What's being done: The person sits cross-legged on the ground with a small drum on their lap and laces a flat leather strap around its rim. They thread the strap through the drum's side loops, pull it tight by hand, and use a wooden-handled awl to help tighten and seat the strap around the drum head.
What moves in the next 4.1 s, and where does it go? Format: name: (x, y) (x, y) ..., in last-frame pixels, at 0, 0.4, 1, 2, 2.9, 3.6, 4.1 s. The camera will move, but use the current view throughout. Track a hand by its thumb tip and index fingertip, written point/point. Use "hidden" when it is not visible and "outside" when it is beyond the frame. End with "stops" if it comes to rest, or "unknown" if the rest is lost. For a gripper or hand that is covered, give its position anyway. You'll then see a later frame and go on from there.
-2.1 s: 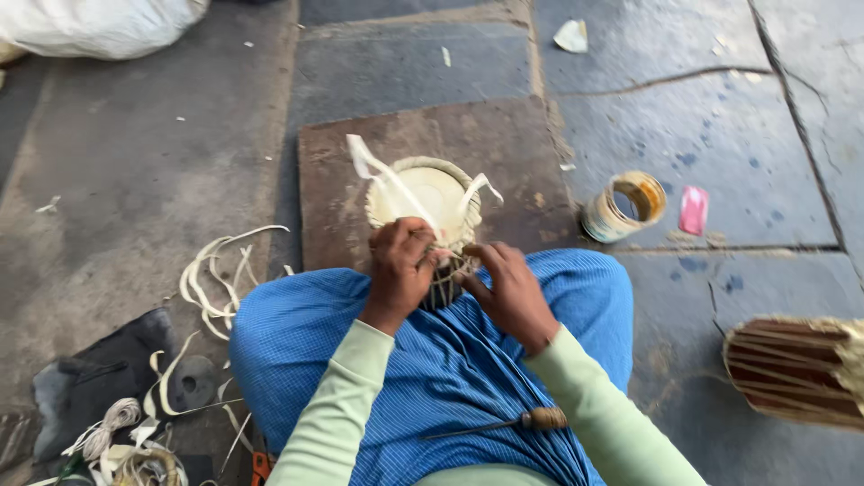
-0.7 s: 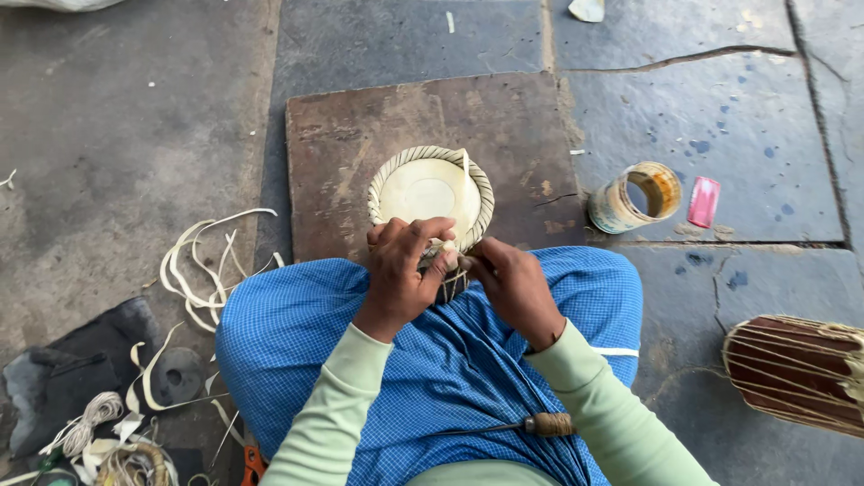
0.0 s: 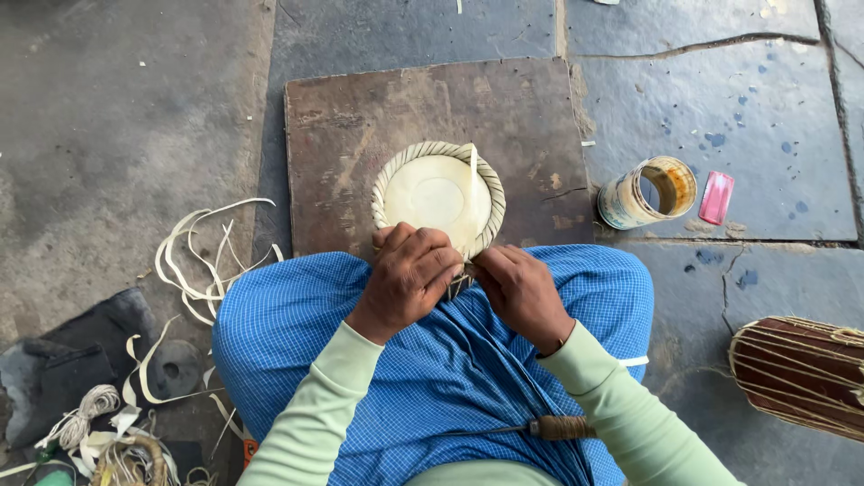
flat cream leather lacing strap: (471, 223) (470, 237) (475, 252) (531, 316) stops
wooden-handled awl: (540, 428) (540, 428) (540, 428) (644, 349) (594, 215) (583, 314) (529, 299)
left hand: (460, 269)/(457, 262) (463, 279)/(458, 259) (469, 267)/(456, 249) (473, 261)/(459, 264) (467, 268)/(464, 254) (470, 289)/(471, 266) (470, 291)/(470, 265)
right hand: (472, 277)/(479, 271) (470, 296)/(479, 291) (468, 252)/(472, 230) (653, 344)/(634, 301) (772, 212)/(684, 140) (625, 364)/(579, 309) (565, 358)/(557, 312)

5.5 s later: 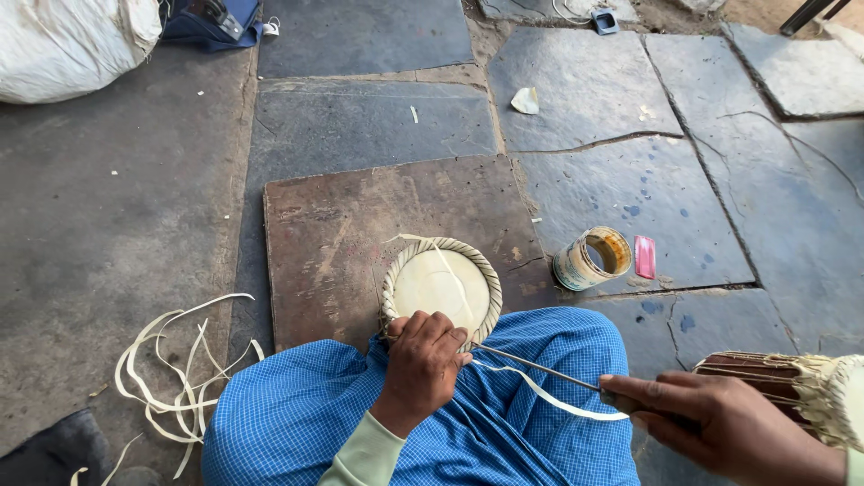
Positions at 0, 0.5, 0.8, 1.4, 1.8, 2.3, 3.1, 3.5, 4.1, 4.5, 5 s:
small drum with cream head and braided rim: (440, 293) (442, 292) (442, 291) (440, 286) (441, 278) (449, 296) (459, 300) (459, 309) (457, 301) stops
flat cream leather lacing strap: (532, 385) (532, 385) (532, 385) (532, 385) (532, 385) (498, 337) (591, 331) (525, 367) (462, 308) (488, 308) (452, 303)
wooden-handled awl: (607, 394) (602, 401) (588, 417) (536, 429) (498, 409) (556, 464) (556, 464) (556, 464) (526, 438) (517, 441) (516, 440)
left hand: (470, 357)/(467, 336) (471, 357)/(470, 331) (472, 358)/(470, 336) (474, 347)/(468, 323) (474, 335)/(471, 314) (472, 348)/(483, 333) (498, 354)/(479, 341) (550, 418)/(536, 418) (471, 337)/(463, 337) (486, 340)/(476, 348) (469, 327)/(460, 330)
right hand: (642, 425)/(607, 384) (621, 405)/(591, 377) (609, 428)/(575, 406) (544, 425)/(517, 427) (481, 419)/(492, 396) (547, 342)/(509, 345) (612, 401)/(591, 394) (543, 422)/(540, 416) (506, 458)/(498, 427) (493, 452)/(485, 437) (494, 449)/(486, 435)

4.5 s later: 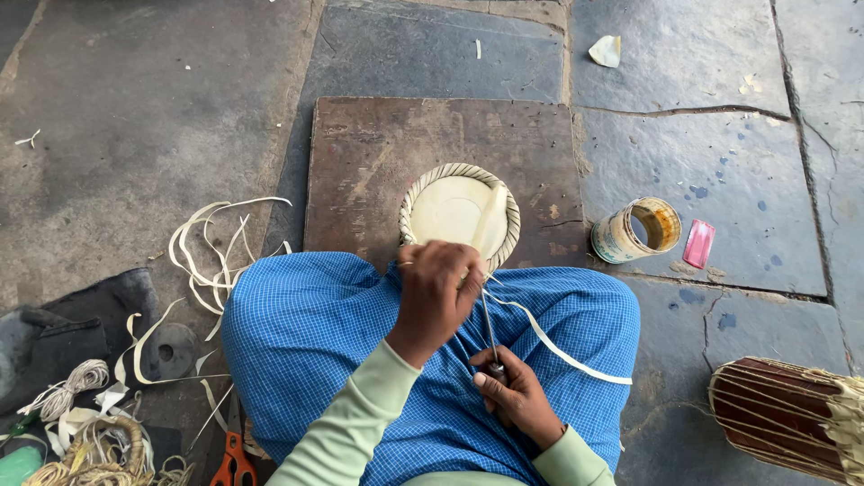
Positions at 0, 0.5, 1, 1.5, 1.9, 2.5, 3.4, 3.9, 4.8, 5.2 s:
flat cream leather lacing strap: (489, 229) (455, 220) (457, 220) (460, 226) (460, 226) (476, 218) (492, 276) (482, 275) (493, 343) (487, 302)
wooden-handled awl: (497, 369) (497, 368) (497, 367) (498, 367) (516, 444) stops
left hand: (481, 262)/(471, 268) (469, 249)/(460, 250) (469, 247)/(461, 248) (470, 254)/(464, 253) (471, 255)/(462, 255) (484, 270)/(480, 260) (476, 282)/(481, 261) (476, 283)/(478, 262) (473, 281)/(463, 271) (470, 284)/(473, 268)
right hand: (476, 377)/(472, 364) (477, 374)/(473, 362) (477, 374)/(473, 363) (477, 374)/(473, 364) (498, 310)/(506, 284) (494, 286)/(497, 280) (504, 305)/(504, 301) (498, 281)/(501, 279) (511, 355)/(517, 334) (495, 308)/(498, 306)

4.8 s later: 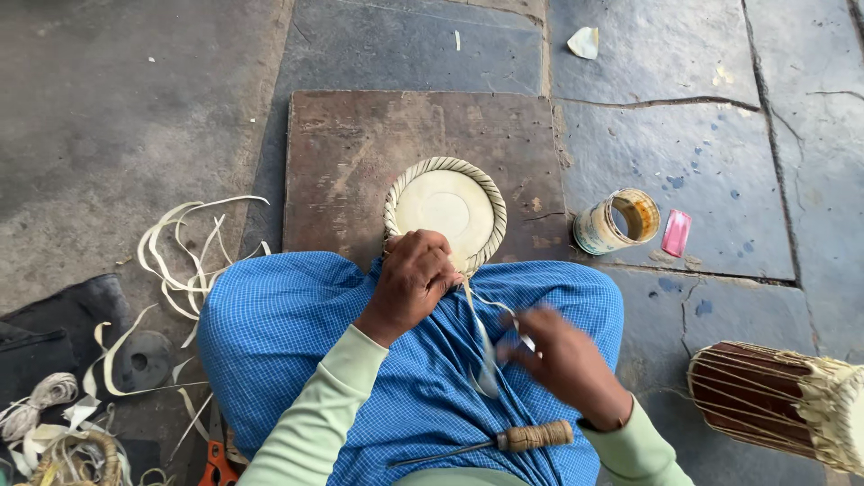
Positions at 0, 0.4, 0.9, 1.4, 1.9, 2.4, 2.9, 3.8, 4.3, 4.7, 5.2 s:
small drum with cream head and braided rim: (444, 216) (442, 215) (442, 215) (444, 216) (434, 215) (425, 224) (425, 222) (416, 229) (421, 227) (438, 220) (432, 224)
flat cream leather lacing strap: (482, 337) (474, 296) (467, 289) (460, 285) (491, 328) stops
wooden-handled awl: (513, 440) (513, 440) (513, 440) (513, 440) (506, 438) (620, 398) (724, 289) (751, 293) (682, 219) (631, 196) (528, 150)
left hand: (462, 278)/(452, 268) (459, 281)/(461, 264) (456, 287)/(464, 253) (445, 285)/(469, 246) (434, 280)/(433, 256) (435, 289)/(426, 271) (428, 283)/(419, 265) (418, 286)/(411, 266) (426, 291)/(420, 269) (444, 257)/(434, 240) (439, 254)/(439, 232)
right hand: (502, 350)/(506, 329) (484, 303)/(487, 301) (477, 290)/(473, 284) (460, 296)/(465, 294) (505, 386)/(510, 364) (617, 420)/(622, 390) (742, 319)/(782, 302) (746, 307)/(785, 304) (680, 225)/(709, 206) (714, 185)/(764, 151) (550, 161)/(553, 135)

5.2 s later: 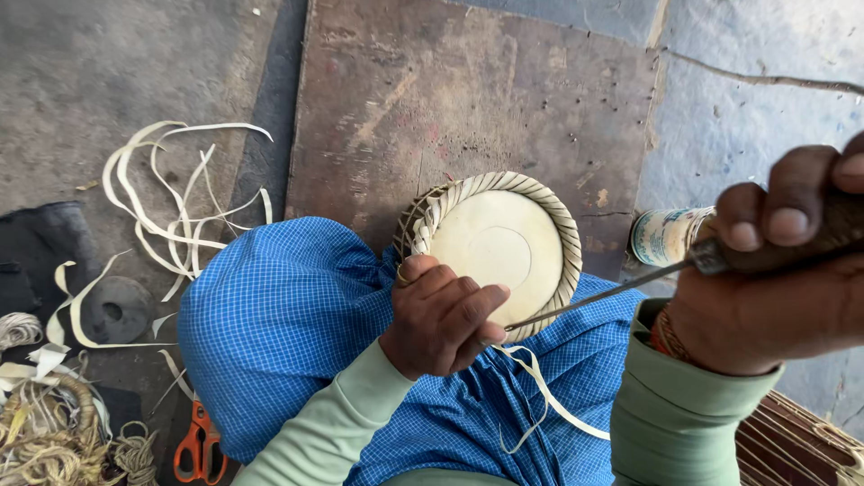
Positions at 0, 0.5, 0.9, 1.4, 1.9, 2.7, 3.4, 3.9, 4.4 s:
small drum with cream head and braided rim: (490, 257) (486, 251) (481, 247) (460, 234) (465, 262) (484, 272) stops
flat cream leather lacing strap: (540, 381) (540, 381) (540, 381) (540, 381) (540, 381) (443, 389) (462, 420) (460, 447) (380, 472)
wooden-handled awl: (722, 252) (611, 253) (516, 150) (493, 231) (495, 247) (515, 236) stops
left hand: (502, 331)/(504, 286) (501, 321)/(501, 273) (487, 317)/(492, 273) (484, 297)/(488, 266) (469, 300)/(464, 264) (450, 329)/(440, 337) (441, 372)/(469, 342) (461, 426)/(462, 413) (470, 432)/(484, 412)
right hand: (752, 276)/(777, 234) (772, 195)/(763, 180) outside/(578, 81) (516, 156)/(513, 169) (546, 117)/(503, 115) (444, 437)/(432, 426) (535, 395)/(533, 385) (521, 417)/(520, 404) (491, 450)/(491, 436)

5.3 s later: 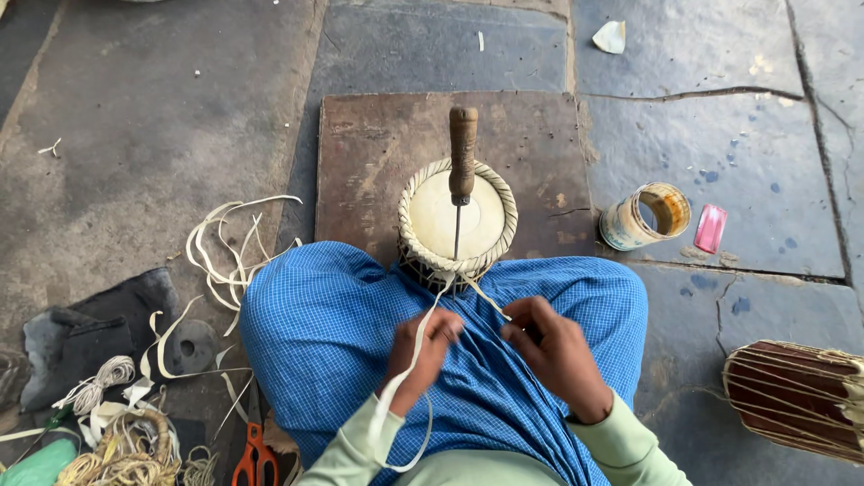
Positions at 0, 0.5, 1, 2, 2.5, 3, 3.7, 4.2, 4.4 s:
small drum with cream head and braided rim: (456, 223) (456, 223) (456, 223) (471, 238) (462, 209) (464, 217) (462, 212) stops
flat cream leather lacing strap: (396, 387) (396, 374) (416, 350) (456, 266) (456, 266) (455, 323) (472, 242) (467, 195) (437, 215)
wooden-handled awl: (462, 175) (462, 175) (462, 175) outside (507, 416) (498, 382) stops
left hand: (458, 323)/(461, 322) (450, 302)/(448, 301) (454, 302)/(454, 295) (481, 292)/(486, 282) (460, 274)/(456, 247) (458, 278)/(455, 261) (456, 275)/(453, 254) (463, 284)/(454, 256) (463, 282)/(454, 255)
right hand: (503, 334)/(508, 318) (497, 351)/(496, 343) (484, 210)/(500, 187) outside (514, 388)/(483, 383) (567, 182)/(542, 177) (474, 253)/(477, 245) (468, 259)/(472, 226) (460, 268)/(470, 251)

